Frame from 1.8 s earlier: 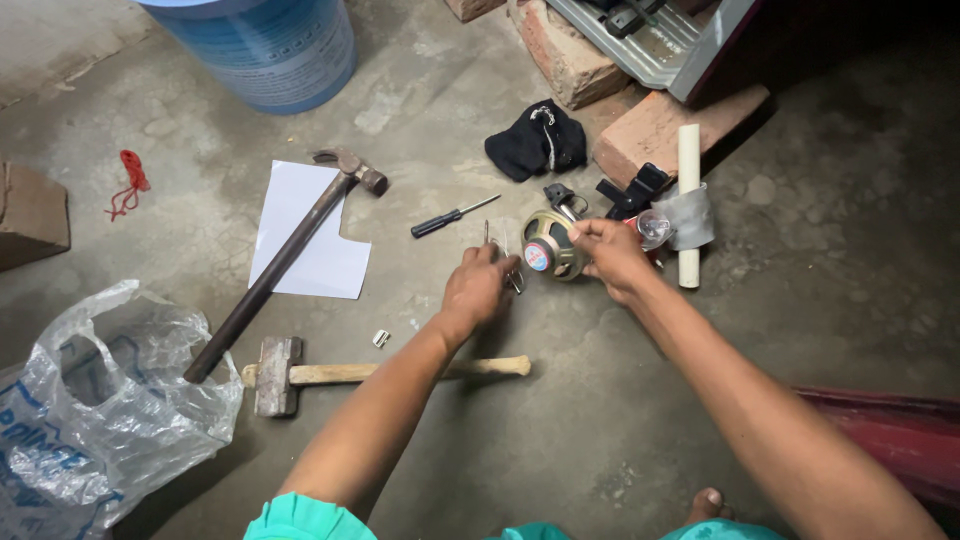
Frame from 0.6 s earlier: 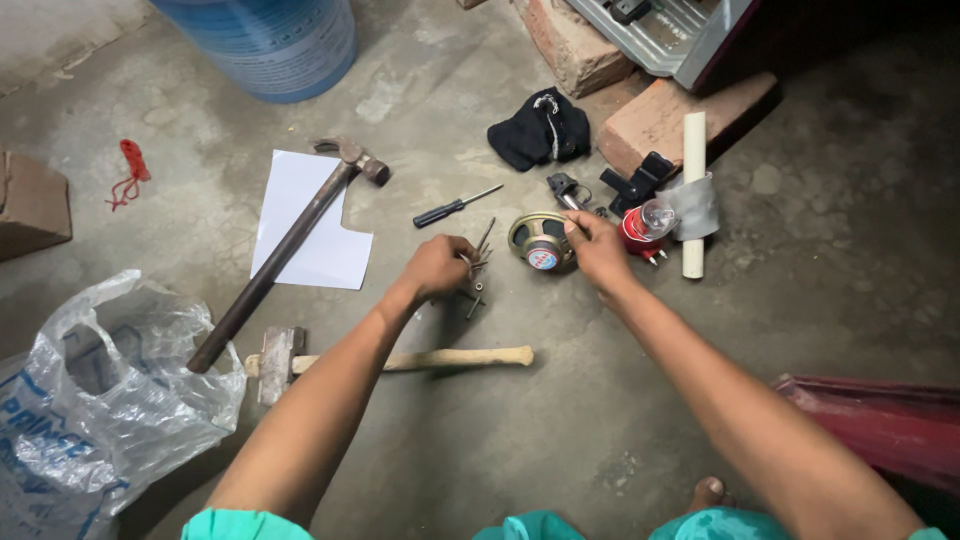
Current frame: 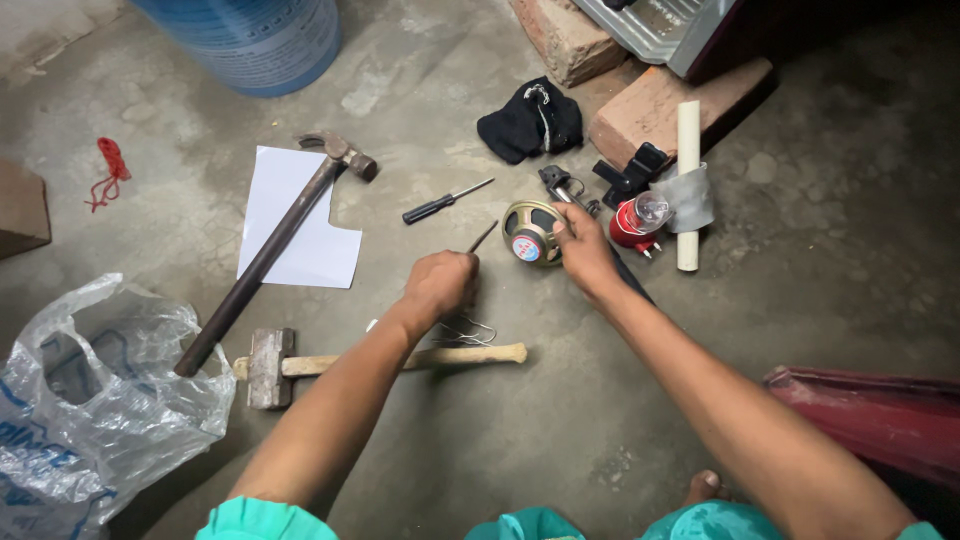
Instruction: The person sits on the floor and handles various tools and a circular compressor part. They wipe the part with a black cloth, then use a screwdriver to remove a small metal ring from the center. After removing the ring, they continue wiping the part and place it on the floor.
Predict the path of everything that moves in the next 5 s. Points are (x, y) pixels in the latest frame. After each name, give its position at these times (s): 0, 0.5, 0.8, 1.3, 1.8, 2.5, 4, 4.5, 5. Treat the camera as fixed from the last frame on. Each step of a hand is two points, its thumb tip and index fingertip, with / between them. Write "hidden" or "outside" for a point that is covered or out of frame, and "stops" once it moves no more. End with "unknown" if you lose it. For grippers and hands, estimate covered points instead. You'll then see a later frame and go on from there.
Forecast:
small round speaker: (534, 235) (529, 241) (525, 241) (521, 243) (518, 244) (511, 255) (527, 267) (525, 207) (523, 213)
long rusty nails: (482, 237) (453, 241) stops
left hand: (470, 288)/(467, 279) (465, 301)/(468, 292) (475, 301)/(483, 294) (493, 225)/(491, 216) (503, 238)/(503, 229) (486, 237)/(480, 232) (507, 268)/(508, 258) (508, 208)/(505, 203) (491, 196)/(492, 200)
right hand: (552, 223)/(546, 207) (546, 233)/(538, 201) (547, 242)/(536, 200) (539, 245)/(529, 203) (529, 250)/(523, 221) (524, 258)/(516, 240) (542, 263)/(542, 240) (555, 194)/(534, 191) (564, 187)/(544, 190)

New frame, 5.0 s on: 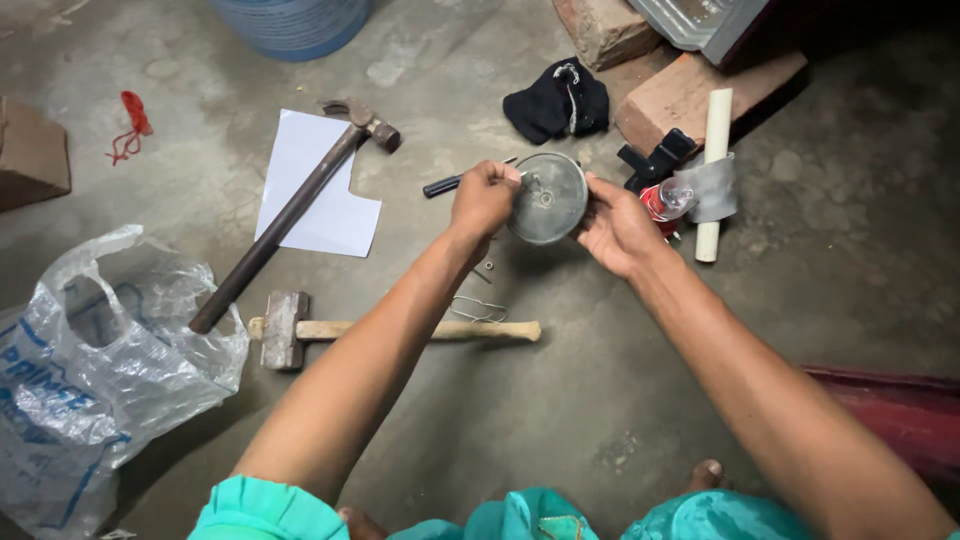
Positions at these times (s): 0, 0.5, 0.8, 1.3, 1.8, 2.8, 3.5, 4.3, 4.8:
small round speaker: (547, 198) (547, 194) (572, 194) (632, 203) (617, 199) (599, 185) (594, 184) stops
metal hose clamp ring: hidden hidden hidden (567, 221) (553, 192) (545, 177) (546, 181) (552, 173) (549, 173)
small silver screw: hidden (514, 180) (565, 182) hidden hidden hidden (512, 139) hidden hidden
left hand: (516, 179)/(517, 183) (519, 176)/(516, 177) (554, 184)/(553, 177) (547, 190)/(545, 212) (533, 182)/(531, 194) (527, 174)/(521, 186) (530, 168)/(519, 175) (539, 166)/(540, 171) (532, 163)/(533, 169)
right hand: (592, 175)/(570, 176) (586, 172)/(553, 179) (609, 159)/(568, 169) (643, 142)/(603, 178) (667, 132)/(589, 152) (662, 132)/(602, 140) (639, 131)/(606, 117) (645, 126)/(597, 107) (639, 129)/(587, 103)

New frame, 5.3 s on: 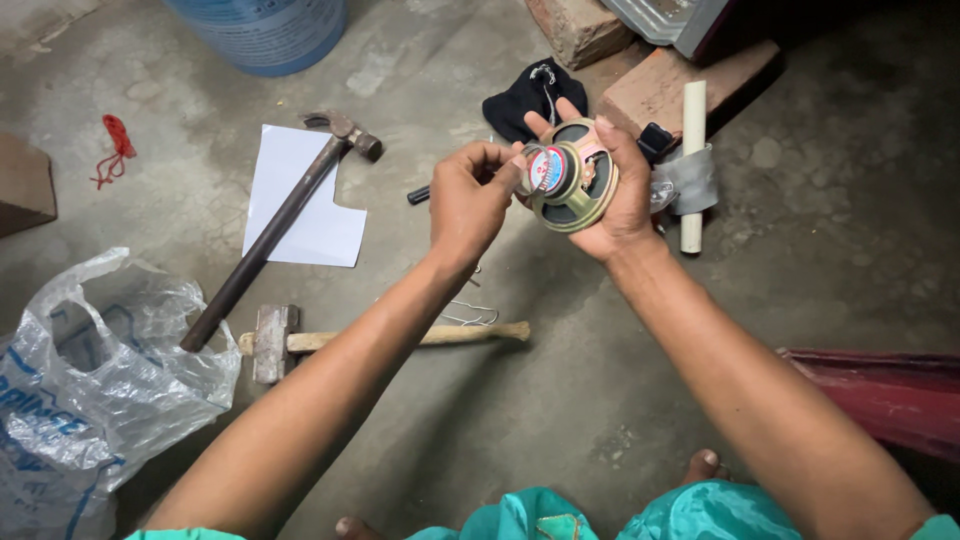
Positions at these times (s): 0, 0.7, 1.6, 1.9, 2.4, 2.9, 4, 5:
metal hose clamp ring: (531, 170) (527, 164) (534, 178) (526, 174) (520, 174) (525, 167) (511, 161) (524, 163)
left hand: (518, 160)/(519, 164) (526, 169)/(538, 166) (551, 207)/(531, 155) (533, 181)/(538, 172) (521, 168)/(532, 184) (501, 151)/(526, 163) (486, 147)/(502, 156) (507, 154)/(521, 141)
right hand: (608, 122)/(558, 99) (614, 124)/(553, 100) (598, 126)/(556, 102) (603, 127)/(550, 101) (603, 128)/(551, 96) (641, 117)/(568, 94) (625, 108)/(550, 92) (634, 119)/(566, 102)

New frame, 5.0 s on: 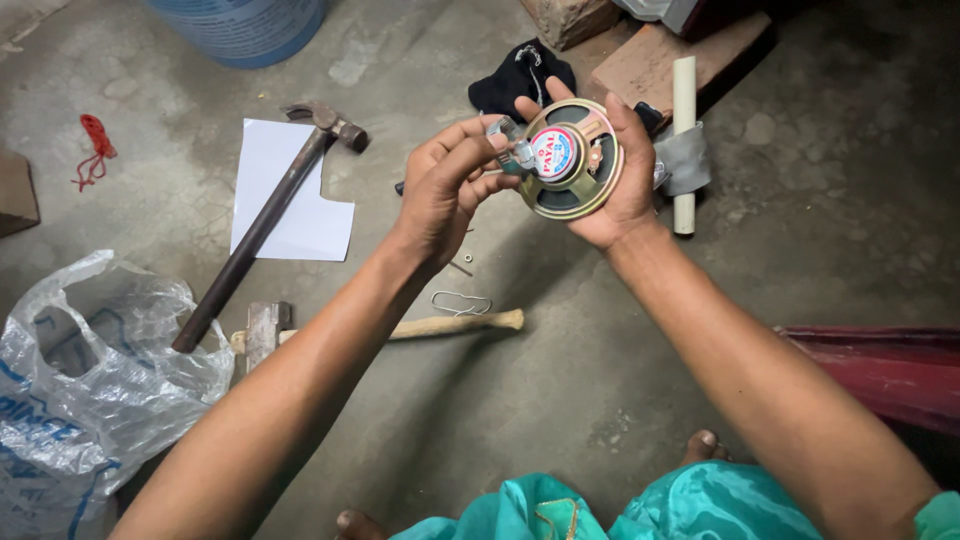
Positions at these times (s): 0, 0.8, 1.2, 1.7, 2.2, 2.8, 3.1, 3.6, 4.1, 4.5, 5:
small round speaker: (570, 159) (579, 162) (576, 159) (568, 164) (567, 173) (564, 192) (567, 191) (566, 191) (564, 196) (565, 198) (575, 198)
metal hose clamp ring: (509, 147) (488, 155) (494, 153) (542, 163) (555, 176) (564, 190) (562, 186) (537, 176) (510, 191) (508, 193) (493, 217)
small silver screw: hidden hidden hidden hidden (473, 145) (487, 206) (515, 207) stops
left hand: (491, 138)/(505, 124) (488, 152)/(508, 162) (484, 141)/(507, 157) (521, 142)/(529, 153) (486, 157)/(497, 136) (492, 208)/(489, 205) (493, 177)/(487, 169) (542, 189)/(534, 160) (487, 177)/(517, 188) (486, 183)/(511, 184) (476, 214)/(491, 204)
right hand: (621, 96)/(551, 80) (630, 112)/(559, 77) (631, 104)/(559, 73) (615, 111)/(547, 84) (614, 119)/(547, 95) (612, 134)/(549, 120) (615, 134)/(556, 120) (601, 127)/(551, 119) (599, 138)/(554, 129) (602, 139)/(558, 132) (611, 142)/(573, 134)

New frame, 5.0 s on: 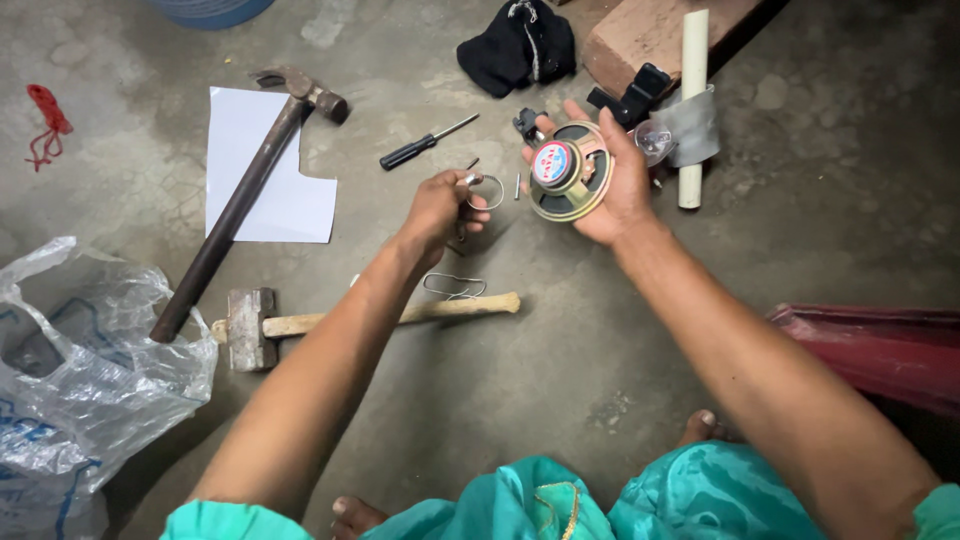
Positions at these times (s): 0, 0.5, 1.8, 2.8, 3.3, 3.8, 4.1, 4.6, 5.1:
small round speaker: (569, 171) (550, 165) (554, 129) (545, 116) (538, 118) (505, 131) (503, 136) (496, 141) (494, 149)
metal hose clamp ring: (483, 192) hidden hidden hidden (467, 209) stops
left hand: (464, 189)/(481, 178) (516, 194)/(508, 140) (560, 169)/(523, 107) (521, 142)/(520, 96) (490, 138)/(503, 110) (443, 92)/(498, 108) (440, 95)/(494, 111) (439, 100)/(489, 107) (447, 112)/(486, 112)
right hand: (608, 110)/(566, 101) (581, 103)/(545, 86) (571, 66)/(532, 26) (563, 72)/(536, 24) (567, 68)/(534, 17) (525, 114)/(523, 60) (521, 113)/(520, 72) (498, 157)/(488, 78) (497, 162)/(492, 108)

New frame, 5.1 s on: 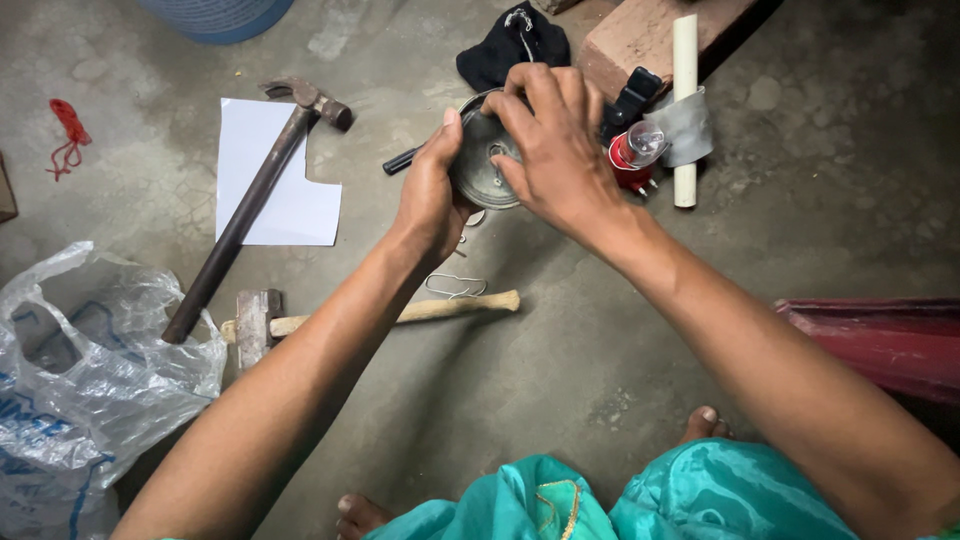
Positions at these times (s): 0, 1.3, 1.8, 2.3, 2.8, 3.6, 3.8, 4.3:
small round speaker: (492, 150) (483, 139) (506, 140) (545, 101) (563, 90) (554, 90) (524, 45) (530, 60)
black cloth: (509, 45) (509, 45) (509, 45) outside outside outside outside (511, 43)
left hand: (445, 114)/(485, 114) (431, 110)/(477, 120) (452, 103)/(486, 111) (485, 78)/(472, 24) outside (539, 79)/(544, 34) (548, 93)/(559, 42) (554, 116)/(575, 83)
right hand: (495, 163)/(489, 110) (484, 194)/(486, 184) (527, 137)/(519, 125) (598, 64)/(546, 72) (629, 33)/(561, 44) (589, 28)/(536, 33) outside outside/(535, 13)

